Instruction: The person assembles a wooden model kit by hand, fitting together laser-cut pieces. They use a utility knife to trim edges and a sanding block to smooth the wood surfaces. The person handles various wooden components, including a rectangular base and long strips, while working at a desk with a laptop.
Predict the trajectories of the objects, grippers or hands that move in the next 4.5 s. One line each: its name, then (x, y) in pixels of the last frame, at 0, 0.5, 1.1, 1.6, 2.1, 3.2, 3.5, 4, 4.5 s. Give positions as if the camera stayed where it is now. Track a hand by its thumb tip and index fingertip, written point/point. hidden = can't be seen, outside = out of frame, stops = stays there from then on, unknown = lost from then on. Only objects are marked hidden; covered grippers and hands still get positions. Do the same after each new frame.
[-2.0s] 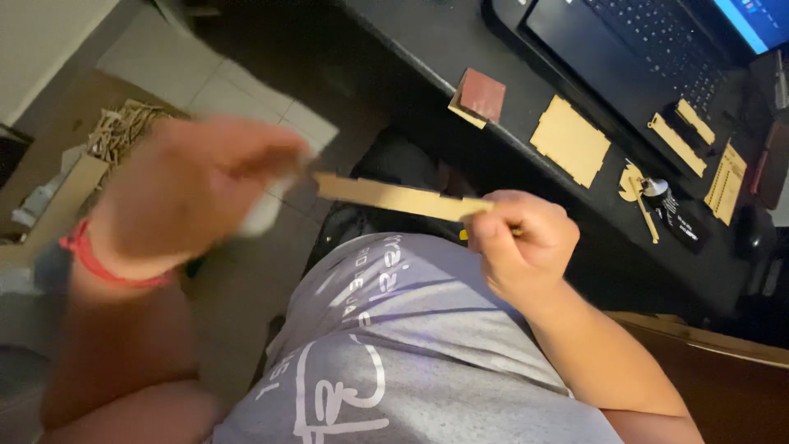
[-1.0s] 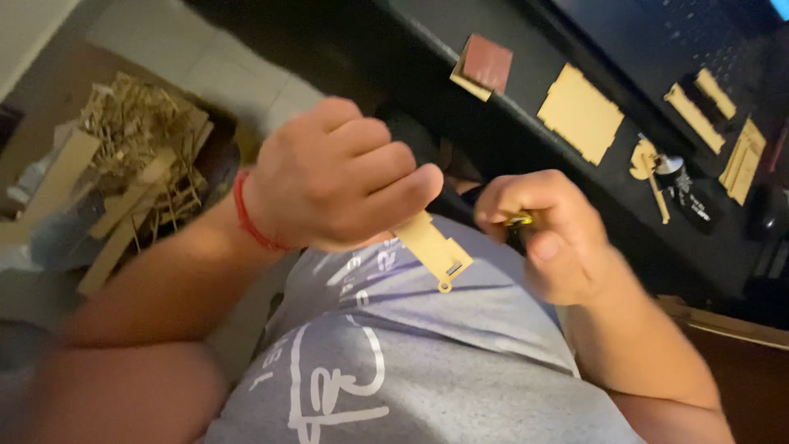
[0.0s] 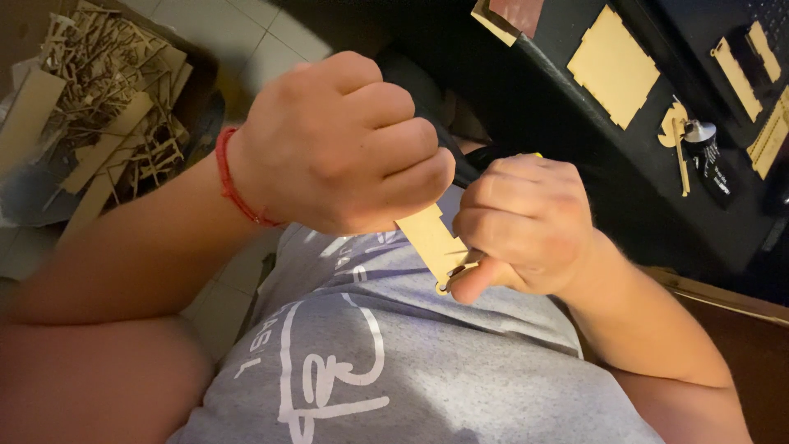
long notched wooden strip: (419, 223) (421, 225) (415, 226) (414, 231) (437, 103) (453, 104) (457, 107) (464, 102) (458, 101)
yellow utility knife: (505, 207) (513, 198) (536, 188) (490, 259) hidden (455, 157) (494, 110) (493, 108) (452, 178)
left hand: (435, 143)/(395, 170) (436, 145)/(392, 178) (424, 138)/(376, 179) (445, 151)/(419, 166) (393, 131)/(411, 103) (431, 116)/(424, 163) (433, 123)/(413, 172) (438, 121)/(416, 168) (435, 113)/(419, 166)
right hand: (468, 299)/(469, 234) (464, 302)/(472, 227) (448, 298)/(494, 230) (450, 304)/(462, 240) (448, 209)/(478, 229) (502, 152)/(471, 140) (522, 117)/(497, 102) (528, 114)/(499, 102) (490, 179)/(469, 168)

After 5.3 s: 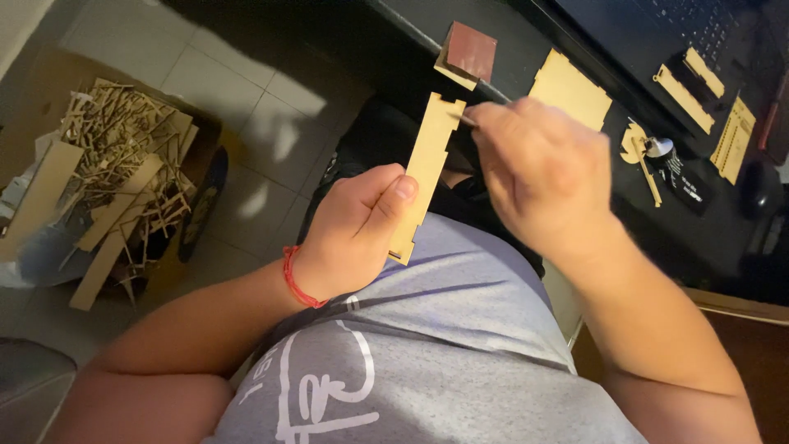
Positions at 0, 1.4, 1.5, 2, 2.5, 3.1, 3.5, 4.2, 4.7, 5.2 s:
long notched wooden strip: (427, 174) (438, 157) (420, 151) (398, 131) (378, 111) (331, 181) (334, 175) (380, 140) (386, 130) (412, 139)
yellow utility knife: (466, 120) hidden hidden (417, 157) (456, 219) (753, 254) (749, 251) (754, 257) (762, 266) (762, 266)
folded reddish sandpaper: (469, 53) (469, 53) (469, 53) (469, 53) (469, 53) (469, 53) (469, 53) (461, 55) (433, 117) (477, 132)
left hand: (407, 181)/(386, 221) (380, 76)/(412, 105) (378, 36)/(414, 78) (415, 29)/(374, 83) (368, 29)/(371, 21) (330, 118)/(333, 111) (356, 187)/(361, 204) (385, 158)/(396, 135) (388, 140)/(394, 153) (400, 148)/(398, 147)
right hand: (487, 125)/(474, 116) (471, 199)/(465, 211) (445, 234)/(437, 216) (437, 145)/(422, 128) (492, 221)/(463, 211) (727, 229)/(718, 220) (707, 240)/(715, 220) (475, 83)/(466, 57) (441, 111)/(456, 62) (458, 125)/(468, 111)

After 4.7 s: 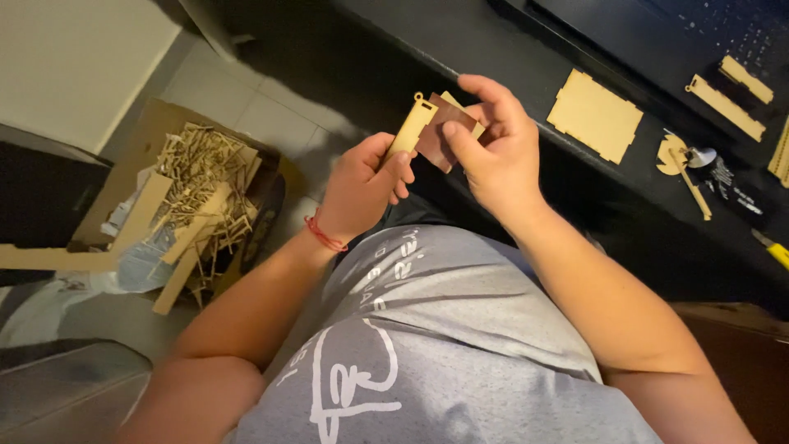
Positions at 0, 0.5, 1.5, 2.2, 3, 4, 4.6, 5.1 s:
long notched wooden strip: (403, 144) (426, 151) (409, 154) (407, 153) (413, 151) (418, 148) (424, 152) (429, 154)
folded reddish sandpaper: (446, 131) (486, 142) (432, 121) (420, 119) (429, 149) (431, 144) (430, 139) (432, 216)
left hand: (404, 152)/(412, 164) (415, 159)/(415, 159) (415, 147)/(416, 147) (403, 150)/(400, 156) (410, 149)/(407, 156) (418, 150)/(413, 148) (400, 147)/(392, 166) (424, 150)/(419, 148)
right hand: (452, 124)/(463, 81) (466, 136)/(476, 123) (440, 157)/(426, 141) (441, 156)/(412, 142) (443, 155)/(427, 143) (440, 150)/(425, 138) (464, 146)/(454, 125) (435, 209)/(420, 210)

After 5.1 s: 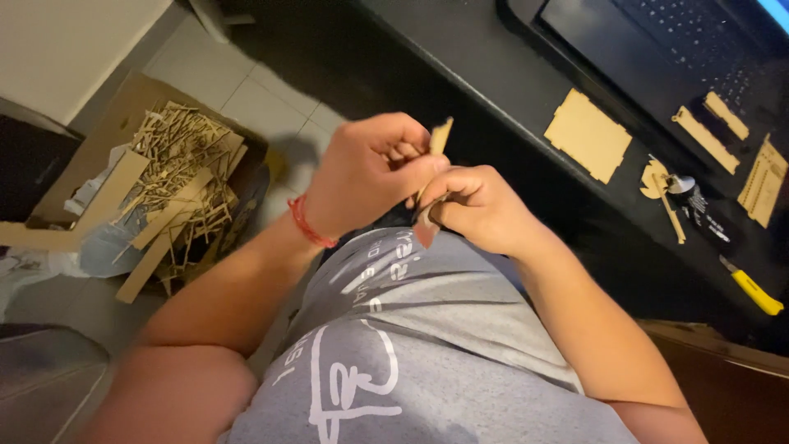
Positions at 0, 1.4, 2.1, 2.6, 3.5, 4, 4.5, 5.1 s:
long notched wooden strip: (432, 160) (404, 165) (408, 164) (414, 169) (424, 180) (420, 183) (421, 188) (430, 193)
folded reddish sandpaper: (428, 222) (436, 118) (425, 146) (433, 164) (449, 144) (436, 147) (416, 177) (431, 162)
left hand: (427, 156)/(423, 153) (402, 128)/(414, 145) (410, 136)/(436, 138) (411, 142)/(433, 147) (429, 161)/(419, 186) (442, 155)/(431, 181) (426, 159)/(448, 162) (431, 166)/(451, 164)
right hand: (431, 215)/(418, 215) (456, 154)/(431, 141) (438, 180)/(422, 172) (446, 198)/(438, 180) (473, 159)/(459, 148) (469, 188)/(440, 169) (439, 212)/(423, 199) (459, 207)/(433, 192)

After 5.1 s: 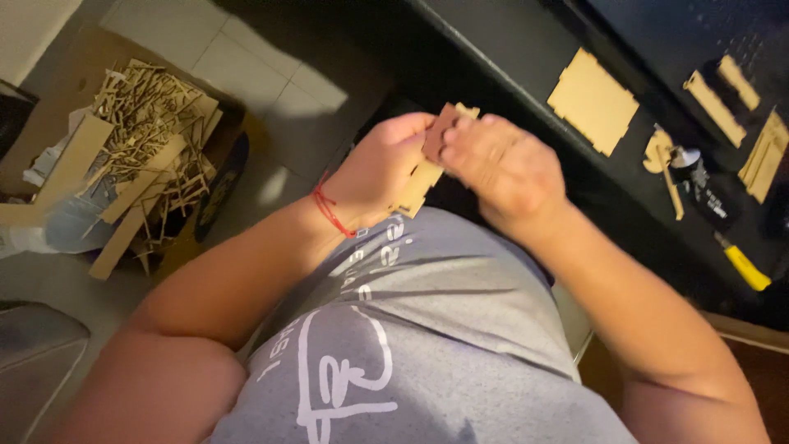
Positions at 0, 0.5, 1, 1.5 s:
long notched wooden strip: (430, 165) (418, 150) (367, 114) (327, 174)
folded reddish sandpaper: (444, 133) (476, 68) outside outside
left hand: (432, 134)/(454, 132) (413, 128)/(438, 123) (343, 85)/(358, 79) (298, 171)/(272, 95)
right hand: (464, 182)/(436, 165) (511, 114)/(482, 92) (473, 67)/outside (452, 278)/(463, 142)

